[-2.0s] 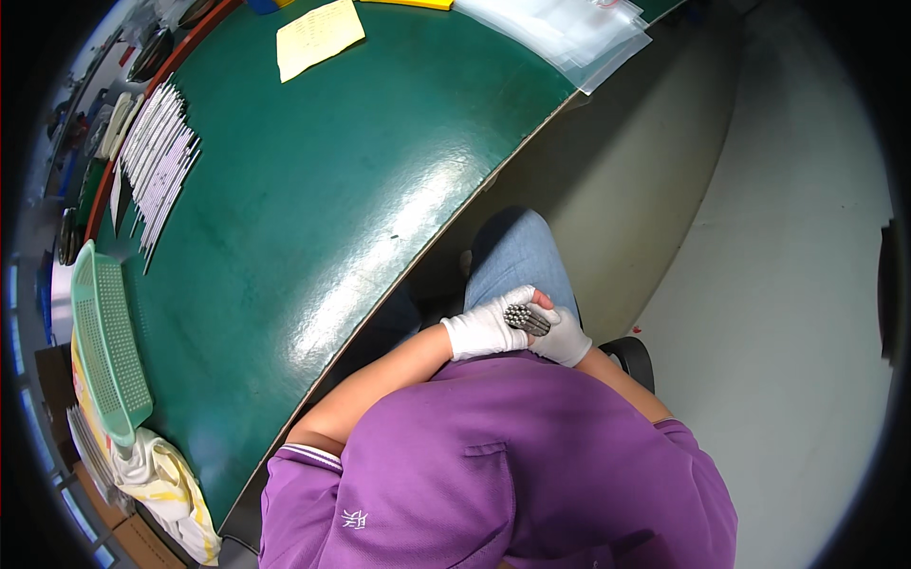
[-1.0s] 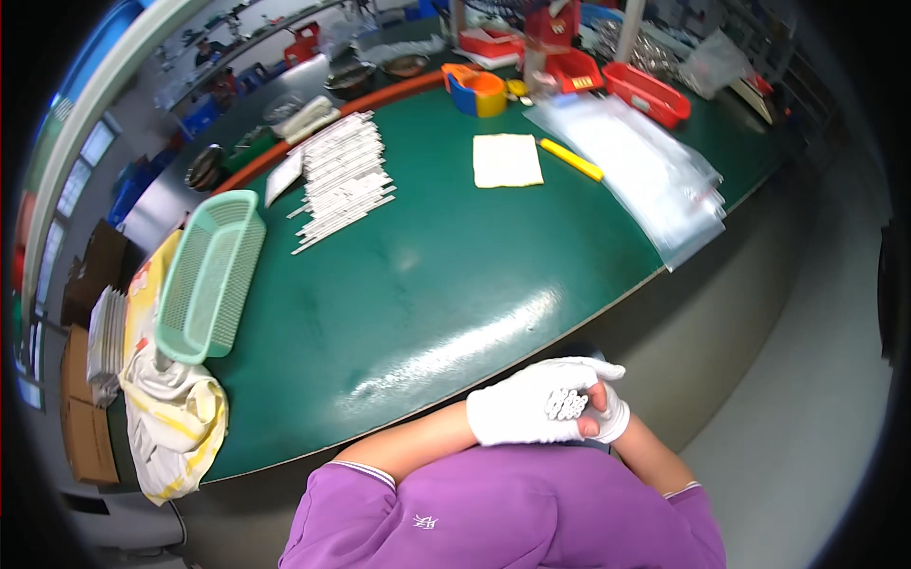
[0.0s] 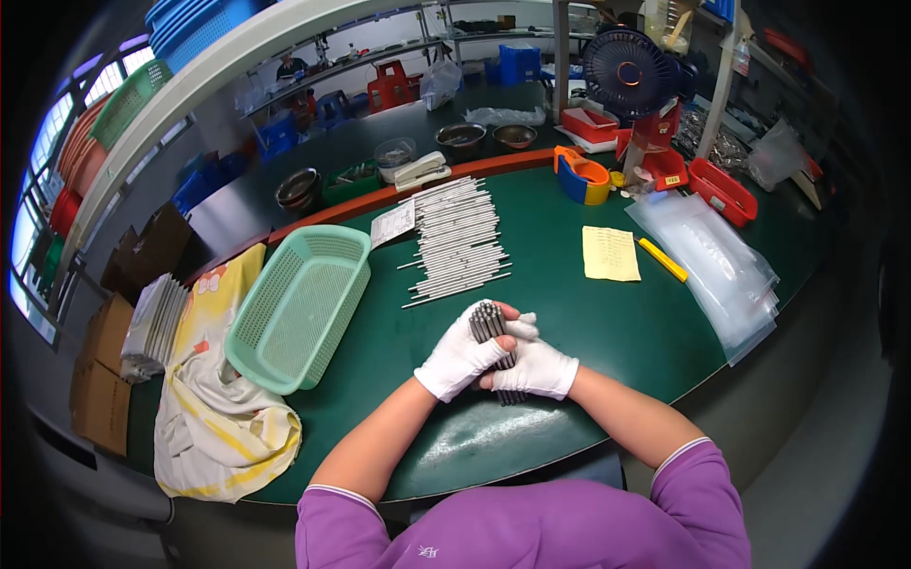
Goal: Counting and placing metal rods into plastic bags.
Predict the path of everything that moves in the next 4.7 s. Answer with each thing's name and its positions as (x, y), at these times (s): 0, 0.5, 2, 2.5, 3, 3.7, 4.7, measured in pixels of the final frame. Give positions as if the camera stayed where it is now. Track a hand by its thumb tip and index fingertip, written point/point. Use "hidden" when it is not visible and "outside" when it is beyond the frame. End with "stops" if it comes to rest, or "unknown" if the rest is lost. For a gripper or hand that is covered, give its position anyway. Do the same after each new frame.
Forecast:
bundle of metal rods: (497, 351) (499, 353) (495, 353) (478, 362) (465, 344) (456, 326) (440, 314)
small clear pack of plastic bags: (715, 263) (715, 263) (715, 263) (715, 263) (715, 263) (713, 256) (550, 339)
left hand: (519, 342)/(515, 315) (518, 338)/(514, 313) (503, 320)/(508, 308) (523, 377)/(512, 356) (498, 351)/(492, 337) (451, 299)/(453, 295) (428, 286)/(434, 283)
right hand: (480, 384)/(474, 345) (485, 381)/(478, 349) (488, 366)/(472, 353) (470, 390)/(460, 354) (476, 390)/(468, 341) (695, 244)/(709, 237) (595, 396)/(620, 370)

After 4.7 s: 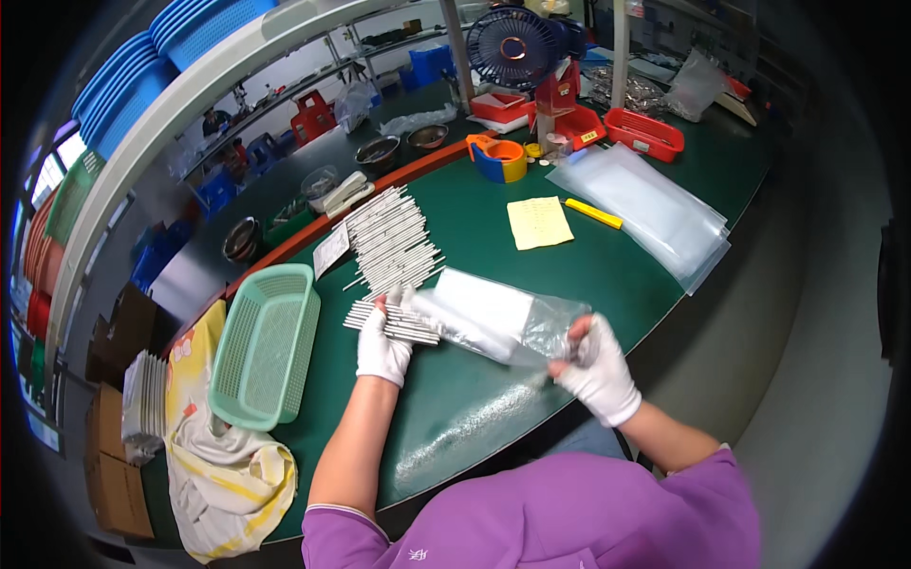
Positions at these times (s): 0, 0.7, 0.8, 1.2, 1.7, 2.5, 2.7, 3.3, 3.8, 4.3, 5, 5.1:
bundle of metal rods: (393, 323) (427, 297) (433, 303) (454, 323) (472, 314) (458, 330) (466, 328) (524, 242) (491, 302) (462, 329) (474, 317) (473, 318)
small clear pack of plastic bags: (501, 319) (497, 347) (497, 347) (497, 347) (497, 347) (497, 347) (497, 347) (487, 333) (488, 338) (480, 341) (493, 347) (493, 347)
left hand: (375, 300)/(380, 296) (417, 272)/(421, 266) (426, 277)/(426, 273) (448, 340)/(436, 322) (461, 361)/(443, 324) (457, 356)/(425, 312) (462, 356)/(418, 313) (523, 416)/(528, 363) (539, 444)/(558, 394) (538, 428)/(550, 383) (471, 360)/(438, 313) (471, 360)/(436, 312)
right hand: (554, 361)/(572, 330) (463, 298)/(445, 267) (468, 301)/(454, 283) (479, 309)/(472, 302) (498, 247)/(463, 251) (487, 319)/(475, 314) (486, 320)/(476, 314) (503, 243)/(502, 240) (481, 307)/(474, 295) (473, 325)/(468, 312) (495, 225)/(457, 248) (494, 227)/(455, 249)

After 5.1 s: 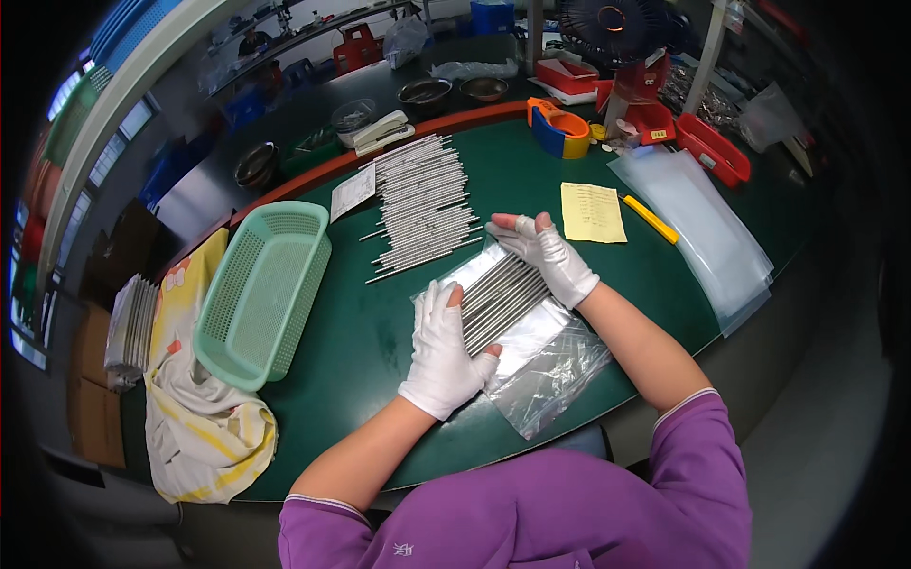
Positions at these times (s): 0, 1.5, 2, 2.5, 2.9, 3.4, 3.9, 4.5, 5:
bundle of metal rods: (501, 300) (478, 317) (548, 263) (549, 229) (484, 256) (377, 225) (408, 294) (408, 300) (414, 294)
small clear pack of plastic bags: (521, 339) (521, 339) (521, 339) (521, 339) (521, 339) (499, 310) (663, 113) (690, 215) (690, 215)
left hand: (488, 345)/(462, 286) (428, 299)/(421, 265) (445, 314)/(442, 286) (492, 295)/(452, 231) (480, 224)/(492, 225) (323, 183)/(336, 200) (432, 278)/(430, 290) (434, 290)/(432, 288) (439, 281)/(439, 281)
right hand: (550, 208)/(495, 217) (507, 308)/(494, 296) (531, 262)/(538, 252) (524, 237)/(528, 229) (493, 280)/(500, 250) (557, 321)/(547, 305) (693, 82)/(688, 73) (656, 315)/(657, 309) (652, 318)/(649, 317)

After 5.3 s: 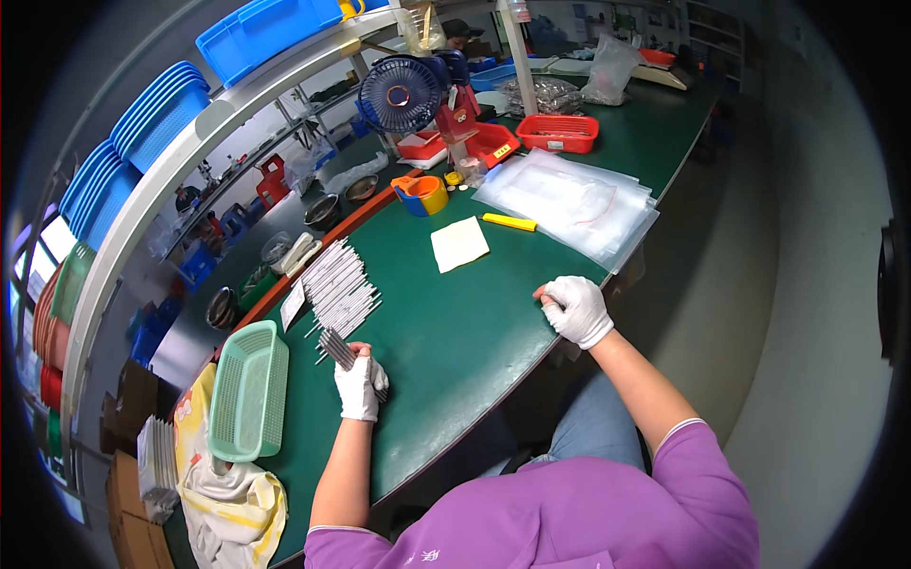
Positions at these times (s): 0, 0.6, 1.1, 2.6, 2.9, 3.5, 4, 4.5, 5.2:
bundle of metal rods: (350, 361) (348, 367) (348, 381) (392, 401) (396, 404) (409, 420) (397, 406) (373, 416) (358, 400)
large clear pack of plastic bags: hidden hidden hidden (255, 55) (260, 44) (259, 20) outside (551, 165) (574, 204)
left hand: (363, 346)/(365, 346) (360, 350)/(362, 352) (363, 368)/(365, 373) (412, 395)/(424, 407) (415, 397)/(425, 405) (421, 404)/(431, 413) (405, 403)/(401, 403) (384, 407)/(382, 406) (364, 384)/(367, 387)
right hand: (544, 297)/(543, 298) (542, 302)/(542, 302) (542, 328)/(540, 323) (270, 42)/(256, 47) (277, 24)/(270, 32) outside outside (589, 156)/(578, 148) (587, 209)/(576, 192)

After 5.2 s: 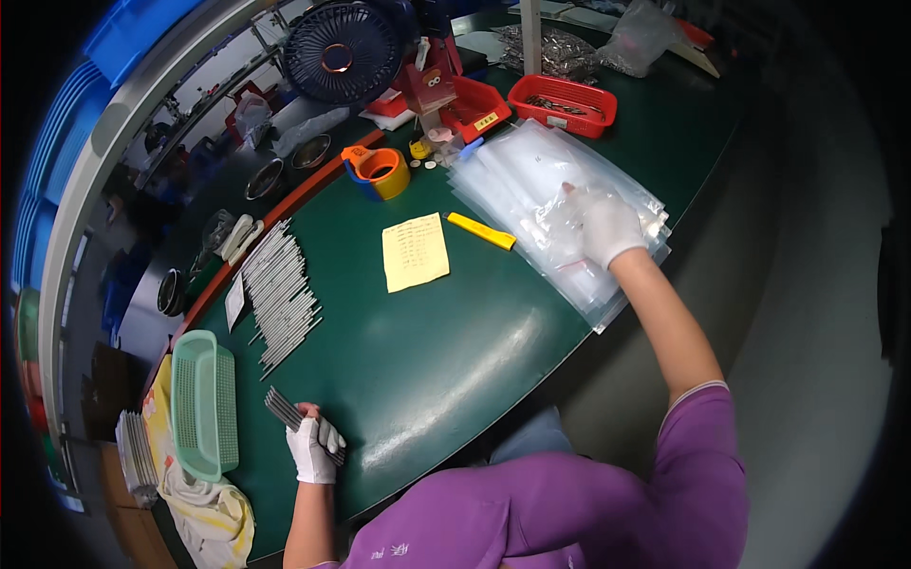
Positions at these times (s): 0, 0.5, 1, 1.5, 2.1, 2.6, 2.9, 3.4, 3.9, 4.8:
bundle of metal rods: (303, 425) (304, 412) (307, 410) (309, 412) (314, 415) (320, 416) (323, 414) (331, 411) (321, 404) (281, 406)
clear plastic bag: hidden (570, 168) (306, 304) (305, 369) (313, 367) (323, 376) (326, 376) (317, 357) (314, 363) (372, 353)
left hand: (309, 408)/(312, 409) (312, 395)/(313, 394) (311, 389)/(312, 391) (312, 390)/(317, 392) (326, 399)/(328, 401) (335, 401)/(338, 404) (338, 403)/(339, 405) (351, 408)/(347, 411) (342, 402)/(322, 388) (295, 392)/(292, 396)
right hand: (581, 217)/(572, 191) (614, 146)/(623, 147) (350, 346)/(328, 351) (341, 394)/(306, 393) (341, 415)/(316, 398) (338, 425)/(325, 399) (337, 412)/(334, 401) (348, 370)/(352, 364) (343, 395)/(343, 392) (544, 283)/(549, 273)

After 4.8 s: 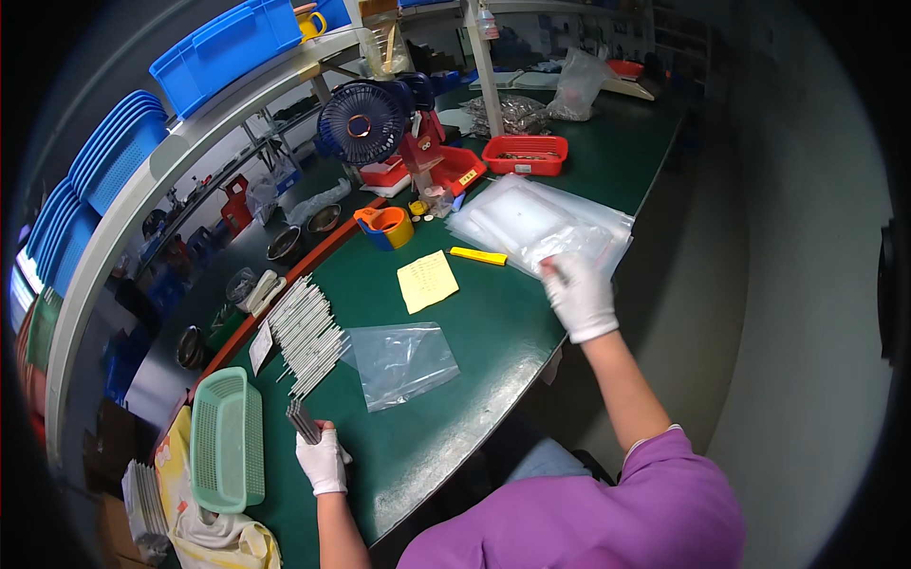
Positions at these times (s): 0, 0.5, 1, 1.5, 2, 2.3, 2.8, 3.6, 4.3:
bundle of metal rods: (312, 434) (320, 431) (324, 425) (327, 425) (335, 436) (328, 441) (337, 436) stops
clear plastic bag: hidden hidden (522, 206) (479, 105) (336, 352) (341, 386) (329, 392) (345, 398) (329, 395)
left hand: (326, 419)/(323, 424) (331, 418)/(328, 417) (337, 416)/(333, 414) (343, 412)/(341, 411) (337, 409)/(348, 418) (329, 411)/(332, 414) (343, 412)/(346, 419) (355, 417)/(355, 422) (360, 414)/(351, 420)
right hand: (537, 280)/(539, 274) (543, 216)/(545, 217) (535, 175)/(531, 168) (444, 177)/(437, 170) (359, 327)/(346, 323) (360, 380)/(348, 365) (357, 428)/(338, 413) (358, 422)/(350, 414) (354, 406)/(349, 399)

